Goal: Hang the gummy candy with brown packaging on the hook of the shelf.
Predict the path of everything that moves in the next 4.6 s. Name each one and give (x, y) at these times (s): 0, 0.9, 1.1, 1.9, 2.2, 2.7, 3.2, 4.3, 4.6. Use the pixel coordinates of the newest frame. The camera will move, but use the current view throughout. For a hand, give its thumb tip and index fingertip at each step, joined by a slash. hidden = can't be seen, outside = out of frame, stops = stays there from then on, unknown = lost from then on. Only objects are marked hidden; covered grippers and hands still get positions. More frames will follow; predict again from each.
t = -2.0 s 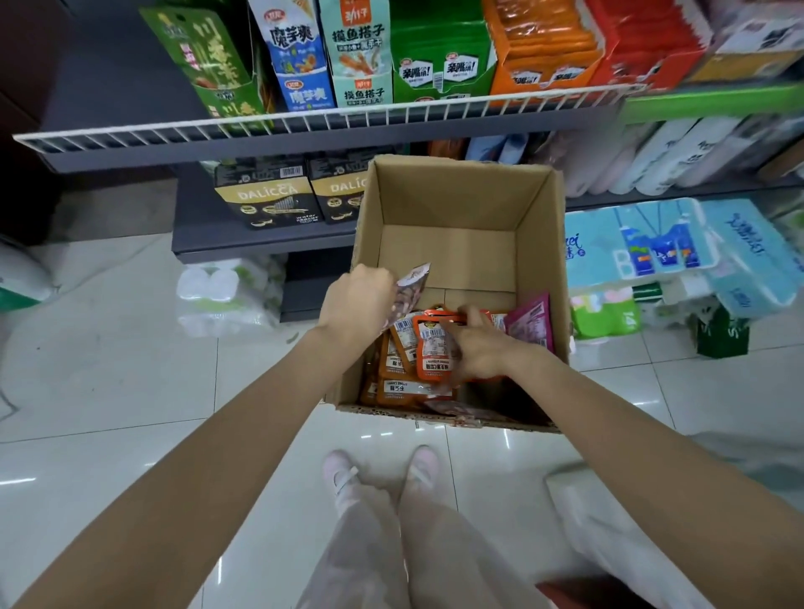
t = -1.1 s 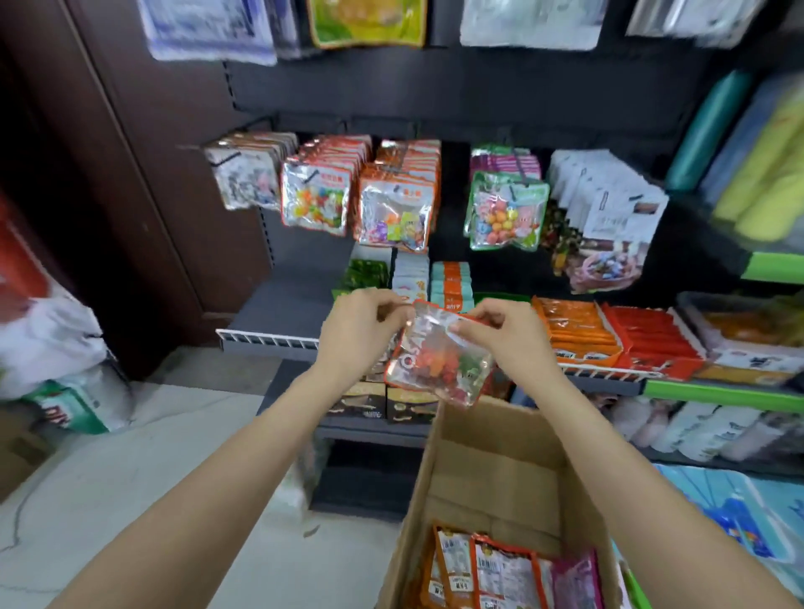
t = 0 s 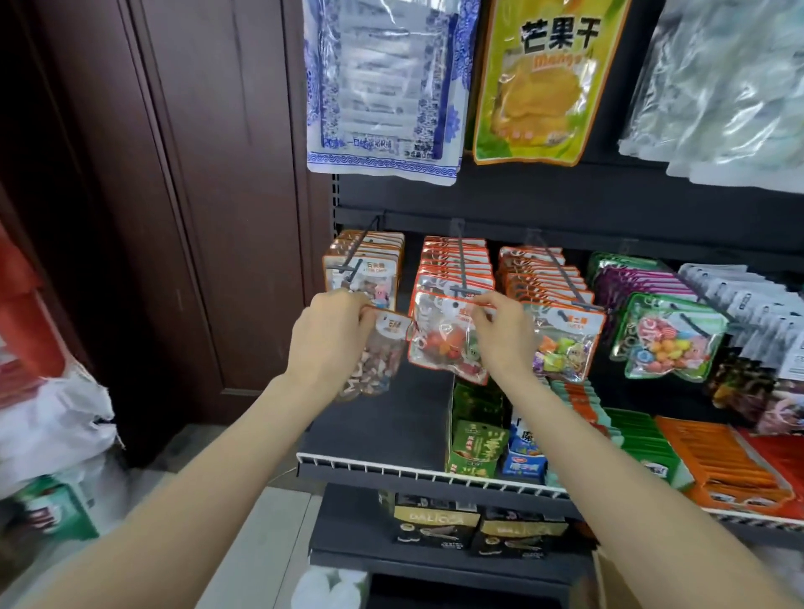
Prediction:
brown-edged stone candy packet: (378, 355) (376, 359) (355, 327) (361, 288) stops
brown-edged stone candy packet: outside outside outside outside outside outside outside (646, 607) (531, 503)
red-edged multicolored candy packet: hidden hidden hidden hidden hidden outside outside outside (592, 474)
left hand: (367, 302)/(362, 318) (347, 311)/(350, 312) (325, 302)/(308, 273) (344, 301)/(339, 265) (338, 308)/(335, 280) (558, 562)/(556, 560) outside (642, 551)/(633, 516) (525, 434)/(520, 434)
right hand: (476, 300)/(475, 294) (391, 344)/(412, 281) (369, 318)/(367, 277) (365, 303)/(377, 262) (362, 303)/(371, 267) (572, 598)/(561, 584) outside (724, 580)/(721, 591) (568, 445)/(557, 440)

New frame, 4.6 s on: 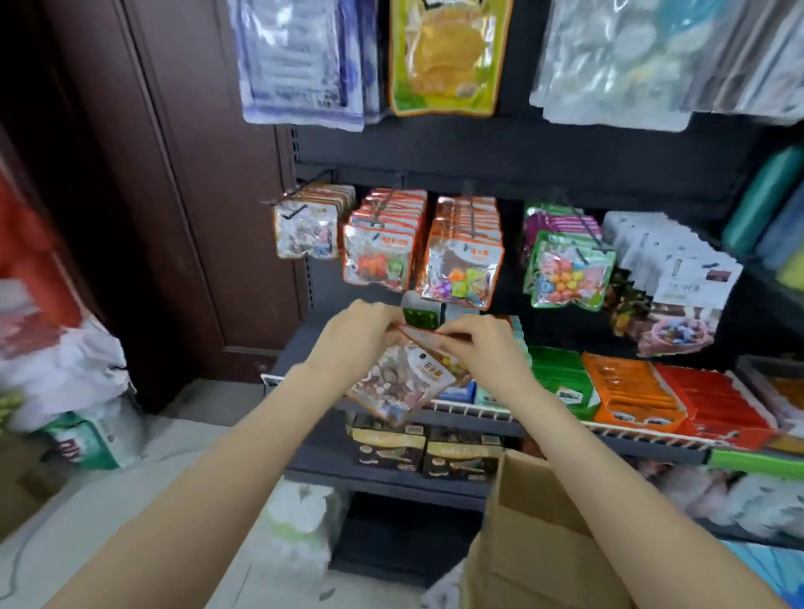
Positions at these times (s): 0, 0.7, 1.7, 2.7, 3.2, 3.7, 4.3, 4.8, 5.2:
brown-edged stone candy packet: (402, 380) (300, 280) (297, 275) (291, 252) (306, 233) stops
red-edged multicolored candy packet: (440, 353) (370, 260) (381, 261) stops
brown-edged stone candy packet: outside outside outside outside outside outside outside (576, 568) (459, 418)
left hand: (400, 330)/(400, 332) (307, 247)/(311, 249) (277, 246)/(279, 246) (273, 239)/(267, 206) (286, 241)/(278, 195) (395, 414)/(399, 408) outside (547, 533)/(549, 507) (446, 424)/(440, 360)
right hand: (433, 338)/(430, 336) (390, 239)/(390, 242) (314, 272)/(329, 238) (300, 249)/(312, 214) (296, 249)/(319, 210) (422, 422)/(416, 422) outside (587, 563)/(586, 547) (483, 399)/(482, 360)

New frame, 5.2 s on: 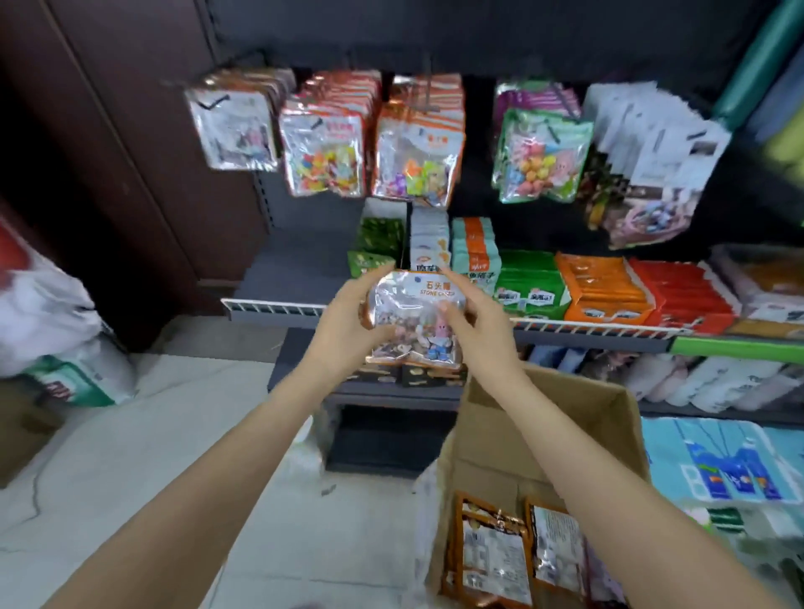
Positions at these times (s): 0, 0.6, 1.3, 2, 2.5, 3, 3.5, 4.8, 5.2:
brown-edged stone candy packet: (415, 319) (191, 152) (222, 152) (242, 141) (240, 131) stops
brown-edged stone candy packet: (494, 561) (494, 561) (494, 561) (494, 561) (494, 561) (505, 564) (525, 508) (305, 242) (210, 158)
brown-edged stone candy packet: hidden hidden hidden hidden hidden hidden hidden (240, 215) (125, 160)
left hand: (403, 327)/(394, 262) (185, 162)/(159, 94) (201, 155)/(184, 95) (216, 175)/(208, 134) (439, 398)/(454, 380) (501, 575)/(486, 554) (525, 503)/(500, 488) (228, 195)/(237, 221) (98, 111)/(108, 130)
right hand: (440, 299)/(439, 258) (210, 158)/(210, 105) (224, 149)/(225, 98) (235, 166)/(241, 122) (471, 407)/(458, 405) (525, 561)/(529, 549) (536, 523)/(539, 510) (322, 229)/(330, 218) (224, 153)/(223, 112)

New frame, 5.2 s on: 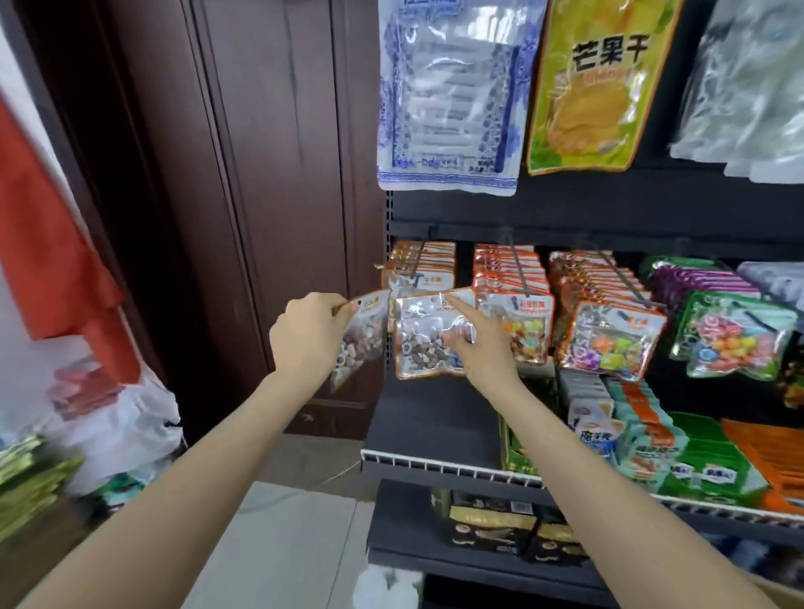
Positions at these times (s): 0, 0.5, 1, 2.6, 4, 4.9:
brown-edged stone candy packet: (432, 334) (406, 312) (408, 290) hidden hidden hidden
brown-edged stone candy packet: (361, 337) (351, 322) (370, 338) (422, 310) hidden (414, 301)
left hand: (354, 297)/(349, 309) (342, 277)/(340, 281) (367, 295)/(367, 298) (401, 319)/(395, 293) outside outside/(796, 569)
right hand: (446, 330)/(446, 293) (427, 312)/(432, 278) (425, 309)/(435, 276) (442, 304)/(442, 276) outside outside

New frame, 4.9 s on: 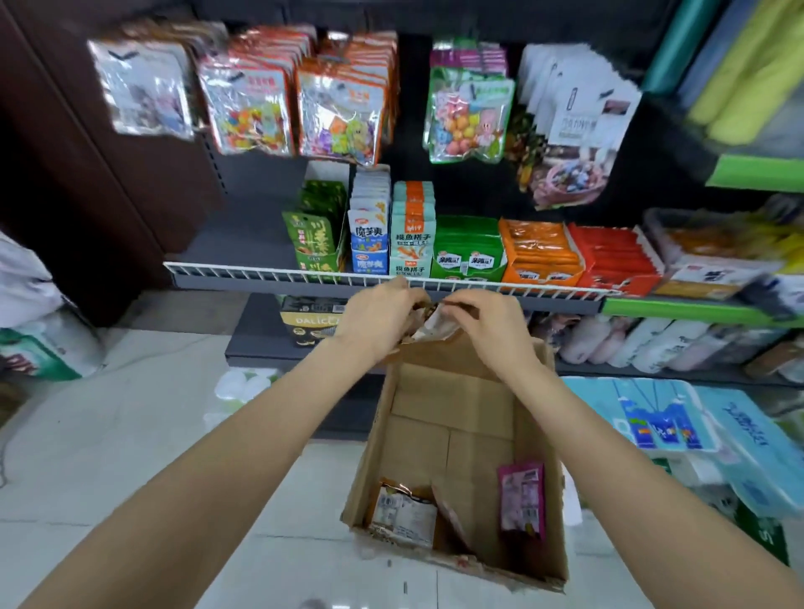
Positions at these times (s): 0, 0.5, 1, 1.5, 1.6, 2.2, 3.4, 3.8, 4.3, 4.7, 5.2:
brown-edged stone candy packet: (436, 325) (289, 249) (127, 132) (107, 91) (111, 93) (142, 100) hidden hidden hidden hidden hidden
brown-edged stone candy packet: (404, 329) (221, 239) (35, 146) (7, 116) (11, 117) (23, 120) (137, 106) (146, 105) (137, 96) stops
red-edged gummy candy packet: (452, 517) hidden hidden hidden hidden hidden hidden hidden hidden hidden (462, 492)
left hand: (419, 306)/(425, 292) (206, 204)/(208, 190) outside outside outside outside (105, 113)/(84, 55) (111, 113)/(92, 55) (101, 106)/(102, 85) (272, 250)/(282, 247) (442, 479)/(439, 487)
right hand: (444, 305)/(439, 307) (304, 236)/(292, 182) (144, 119)/(135, 85) (122, 77)/(126, 43) (125, 79)/(131, 45) (159, 103)/(162, 64) (133, 76)/(134, 46) (140, 101)/(151, 57) (142, 100)/(143, 60) (301, 262)/(303, 259) (470, 480)/(469, 476)

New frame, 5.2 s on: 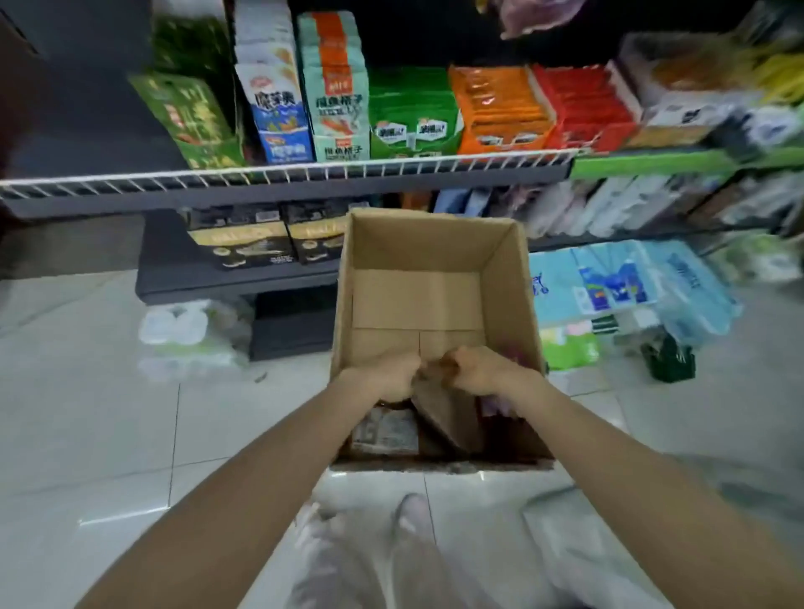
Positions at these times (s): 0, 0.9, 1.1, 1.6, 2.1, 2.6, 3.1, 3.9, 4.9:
brown-edged stone candy packet: (386, 429) (396, 429) (394, 426) (409, 305) (377, 215) (106, 112) outside outside outside
red-edged gummy candy packet: (446, 407) (449, 356) (442, 357) (466, 292) (437, 199) (239, 156) outside outside outside
left hand: (418, 386)/(416, 392) (384, 402)/(378, 367) (377, 385)/(378, 366) (368, 265)/(372, 267) (327, 223)/(340, 226) (24, 86)/(46, 85) outside outside outside
right hand: (447, 379)/(444, 374) (464, 357)/(459, 349) (459, 357)/(457, 350) (481, 295)/(454, 278) (437, 183)/(425, 175) (208, 81)/(211, 100) outside outside outside

